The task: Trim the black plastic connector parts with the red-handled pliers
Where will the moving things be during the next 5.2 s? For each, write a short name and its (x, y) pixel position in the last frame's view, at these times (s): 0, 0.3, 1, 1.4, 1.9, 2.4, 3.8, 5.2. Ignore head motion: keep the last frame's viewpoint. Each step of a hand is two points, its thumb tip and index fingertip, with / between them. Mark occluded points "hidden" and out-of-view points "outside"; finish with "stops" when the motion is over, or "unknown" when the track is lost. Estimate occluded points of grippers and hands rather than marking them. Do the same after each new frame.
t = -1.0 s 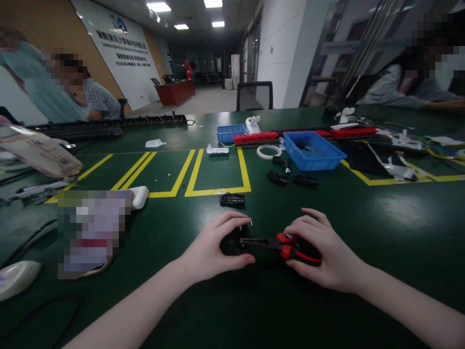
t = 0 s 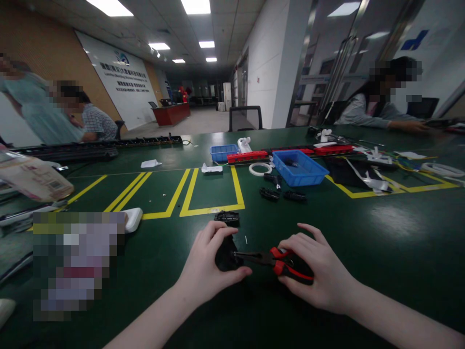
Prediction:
left hand: (243, 268)/(238, 232) (243, 265)/(233, 232) (239, 264)/(236, 248) (239, 262)/(242, 251) (239, 263)/(241, 251) (239, 264)/(242, 249) (242, 263)/(242, 245) (243, 265)/(242, 243)

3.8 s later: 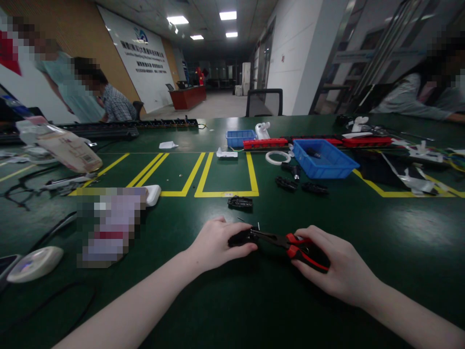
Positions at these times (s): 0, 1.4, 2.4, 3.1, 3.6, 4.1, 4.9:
red-handled pliers: (291, 245) (292, 245) (296, 240) (291, 240) (280, 249) (285, 256) (288, 231)
black plastic connector: (241, 238) (243, 239) (242, 234) (244, 241) hidden hidden (253, 246)
left hand: (255, 247)/(255, 230) (255, 249)/(255, 229) (254, 247)/(250, 229) (256, 255)/(258, 229) (270, 255)/(271, 244) (264, 253)/(276, 250) (272, 270)/(249, 213)
right hand: (298, 259)/(292, 239) (299, 259)/(294, 238) (302, 253)/(298, 229) (298, 251)/(299, 227) (293, 251)/(288, 236) (288, 284)/(279, 244) (296, 244)/(290, 214)

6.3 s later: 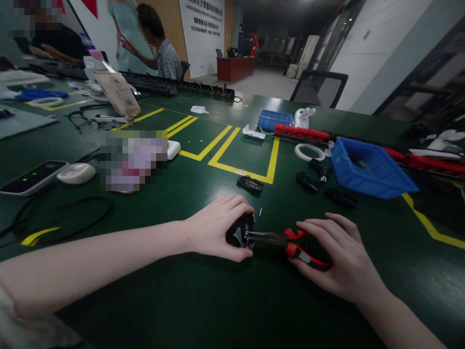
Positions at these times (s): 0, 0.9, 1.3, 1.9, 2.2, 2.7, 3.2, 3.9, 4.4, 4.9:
left hand: (251, 257)/(255, 215) (252, 260)/(261, 211) (252, 260)/(264, 212) stops
right hand: (296, 253)/(297, 226) (293, 258)/(294, 234) (295, 258)/(293, 234) (297, 258)/(294, 235) (297, 259)/(292, 236) (299, 259)/(294, 235) (301, 255)/(298, 232) (299, 258)/(294, 237) stops

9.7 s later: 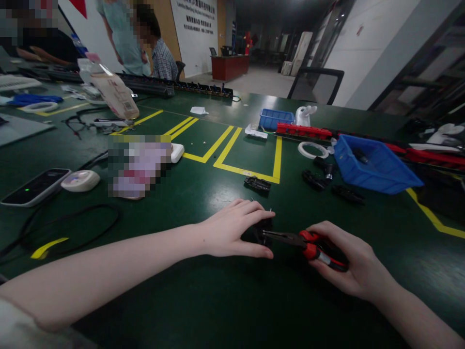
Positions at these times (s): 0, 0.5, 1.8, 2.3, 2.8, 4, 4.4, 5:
left hand: (273, 259)/(278, 215) (272, 260)/(278, 216) (273, 264)/(278, 218) (271, 266)/(278, 217) (271, 265)/(278, 218) (273, 266)/(277, 222) (270, 264)/(279, 215) (271, 269)/(275, 224)

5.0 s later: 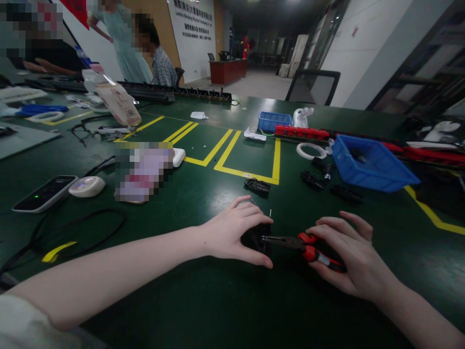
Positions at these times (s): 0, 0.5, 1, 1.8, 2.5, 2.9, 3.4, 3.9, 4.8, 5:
left hand: (271, 269)/(275, 225) (269, 267)/(276, 219) (271, 270)/(276, 224) (269, 267)/(276, 219) (272, 271)/(273, 227) (270, 267)/(276, 217) (274, 271)/(273, 223) (272, 268)/(265, 223) (272, 266)/(278, 213) (272, 273)/(276, 214)

